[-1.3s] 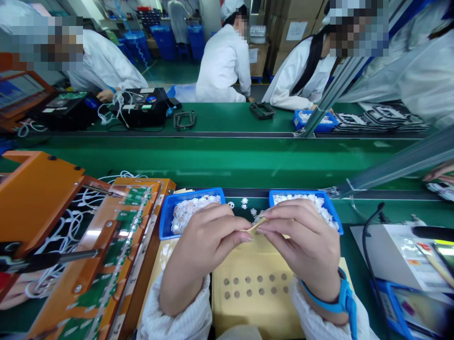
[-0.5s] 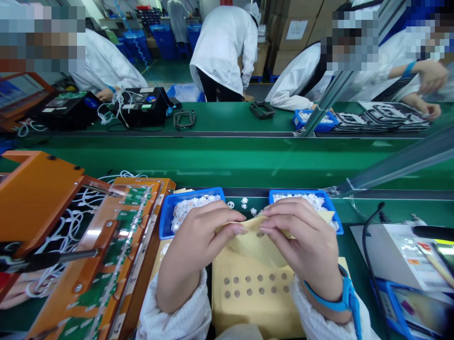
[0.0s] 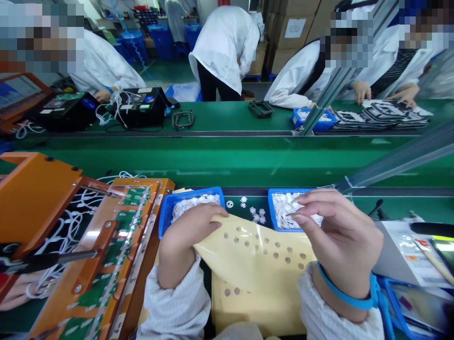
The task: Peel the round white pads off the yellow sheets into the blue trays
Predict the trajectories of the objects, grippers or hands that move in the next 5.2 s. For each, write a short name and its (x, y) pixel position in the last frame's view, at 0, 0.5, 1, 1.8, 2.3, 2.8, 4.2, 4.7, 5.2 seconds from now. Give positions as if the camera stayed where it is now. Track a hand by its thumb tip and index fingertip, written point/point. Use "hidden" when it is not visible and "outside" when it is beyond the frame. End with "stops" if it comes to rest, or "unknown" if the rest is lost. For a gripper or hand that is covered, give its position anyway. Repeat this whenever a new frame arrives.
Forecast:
yellow backing sheet with round pads: (260, 259) (268, 259) (270, 257) stops
small round adhesive pad: (292, 212) (329, 207) (328, 204) (338, 207) (331, 206) (336, 234) (278, 207) (269, 209) (264, 211)
round white plastic cap: hidden hidden hidden hidden hidden (278, 209) (256, 205) (260, 209) (261, 211)
left hand: (216, 222)/(228, 217) (235, 217)/(249, 214) (248, 215)/(255, 205) (297, 229)/(289, 221) (298, 232)/(295, 223) (278, 211)/(283, 210) (267, 210)/(263, 199) (271, 213)/(266, 205) (273, 214)/(268, 205)
right hand: (293, 209)/(299, 217) (327, 200)/(337, 209) (325, 202)/(332, 209) (333, 204)/(341, 210) (325, 204)/(336, 209) (341, 232)/(341, 235) (276, 207)/(279, 213) (270, 206)/(271, 212) (266, 208)/(268, 215)

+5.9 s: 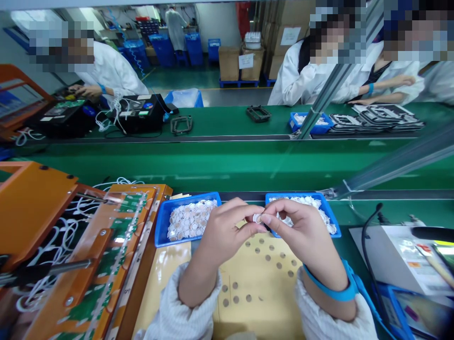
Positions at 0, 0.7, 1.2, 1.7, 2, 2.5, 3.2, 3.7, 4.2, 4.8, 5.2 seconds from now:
round white plastic cap: (257, 218) (258, 218) (257, 217) (258, 217) (258, 217) (258, 218) (260, 220) (255, 218) (256, 221) (254, 217) (199, 198)
left hand: (269, 222)/(265, 213) (273, 225)/(266, 213) (272, 224)/(266, 212) (272, 223)/(267, 211) (272, 223)/(267, 211) (271, 219)/(268, 214) (272, 222)/(268, 215) (268, 224)/(260, 213) (257, 214)/(253, 214) (251, 210)/(253, 213) (198, 193)/(199, 196)
right hand: (260, 213)/(262, 220) (261, 213)/(262, 220) (262, 212)/(262, 218) (262, 212)/(263, 217) (262, 212)/(262, 217) (262, 212)/(262, 217) (266, 214)/(268, 223) (263, 215)/(262, 221) (257, 219)/(259, 230) (254, 218)/(257, 230) (263, 211)/(259, 211)

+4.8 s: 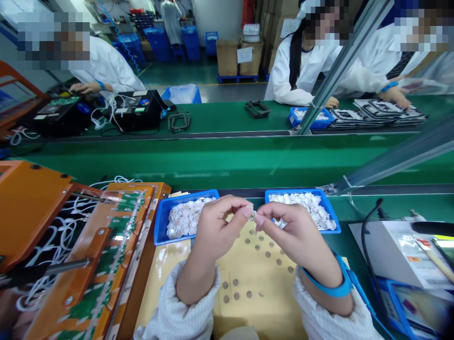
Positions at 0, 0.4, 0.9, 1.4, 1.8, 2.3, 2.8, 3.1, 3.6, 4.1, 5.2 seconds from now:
yellow backing sheet with round pads: (267, 258) (267, 258) (267, 258) (261, 261) (256, 255) (253, 254) (256, 250) (255, 250) (259, 237) (257, 231) (257, 230)
round white plastic cap: (253, 214) (196, 196) hidden hidden hidden hidden hidden hidden hidden hidden hidden
small round adhesive pad: hidden hidden hidden hidden (245, 230) (232, 234) (238, 233) (239, 230) stops
left hand: (250, 207)/(252, 210) (195, 190)/(197, 193) (237, 221)/(238, 203) (240, 234)/(249, 227) (234, 228)/(229, 237) (233, 223)/(240, 221) (232, 231)/(236, 226) (236, 228)/(239, 228) (236, 231)/(236, 232) (239, 236)/(236, 234) (241, 238)/(237, 236)
right hand: (253, 215)/(256, 227) (262, 208)/(258, 208) (260, 207)/(256, 208) (254, 214)/(251, 213) (243, 243)/(237, 229) (238, 246)/(239, 224) (243, 235)/(242, 224) (238, 245)/(238, 226) (244, 234)/(246, 236) (242, 231)/(240, 226) (245, 229)/(246, 232)

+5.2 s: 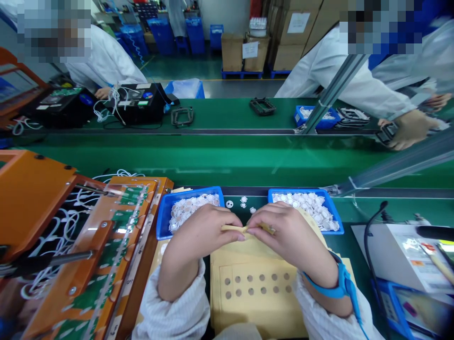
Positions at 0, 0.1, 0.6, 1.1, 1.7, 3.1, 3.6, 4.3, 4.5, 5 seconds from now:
yellow backing sheet with round pads: (262, 229) (262, 229) (274, 258) (264, 258) stops
small round adhesive pad: (246, 228) (247, 227) (293, 204) (294, 203) (293, 203) (288, 206) (285, 202) (299, 196) (294, 196) (281, 204)
round white plastic cap: hidden hidden hidden hidden hidden hidden hidden (277, 209) (268, 202) (261, 202)
left hand: (245, 236)/(240, 233) (243, 238)/(241, 232) (213, 232)/(226, 238) (265, 247)/(268, 224) (281, 245)/(272, 239) unknown
right hand: (249, 227)/(250, 230) (250, 226)/(250, 229) (296, 205)/(298, 209) (297, 203)/(298, 207) (294, 204)/(296, 207) (290, 205)/(292, 210) (287, 201)/(288, 205) (299, 195)/(302, 200) (296, 197)/(298, 202) (282, 204)/(284, 208)

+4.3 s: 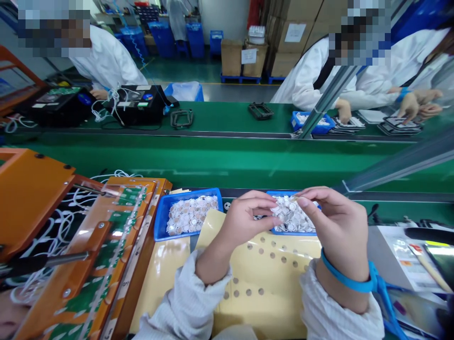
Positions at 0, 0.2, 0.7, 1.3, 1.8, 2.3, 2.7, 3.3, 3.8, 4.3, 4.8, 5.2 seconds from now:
small round adhesive pad: (296, 197) (291, 198) (279, 205) (271, 210) (269, 211) (267, 212) stops
round white plastic cap: (275, 211) (267, 203) (260, 203) (262, 207) (265, 211) (265, 212) stops
left hand: (284, 217)/(280, 209) (271, 205)/(269, 194) (263, 203)/(263, 197) (267, 213)/(267, 201) (276, 216)/(271, 205) (276, 215)/(272, 206) (277, 216)/(273, 206) (276, 217)/(274, 206) (275, 218)/(274, 207) stops
right hand: (296, 197)/(298, 201) (293, 199)/(295, 204) (280, 205)/(282, 209) (273, 209)/(274, 214) (271, 209)/(272, 216) stops

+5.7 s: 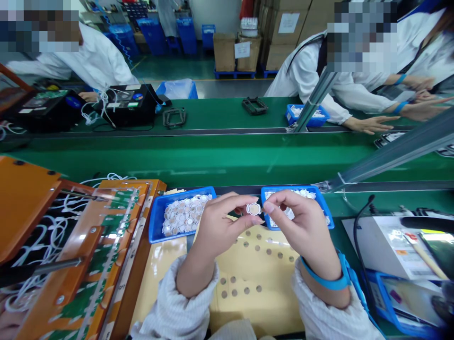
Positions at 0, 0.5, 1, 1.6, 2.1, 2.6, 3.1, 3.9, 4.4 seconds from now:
left hand: (267, 216)/(260, 203) (268, 218)/(260, 204) (254, 204)/(258, 206) (257, 204)/(251, 209) (249, 205)/(258, 208) (244, 202)/(259, 205) (252, 204)/(258, 208) (263, 216)/(248, 217) (179, 179)/(179, 193)
right hand: (266, 203)/(265, 212) (260, 211)/(260, 221) (259, 213)/(262, 224) (255, 215)/(261, 228) (257, 215)/(259, 227) (257, 216)/(260, 228) (255, 216)/(259, 228) (251, 221)/(255, 235) (249, 218)/(248, 227)

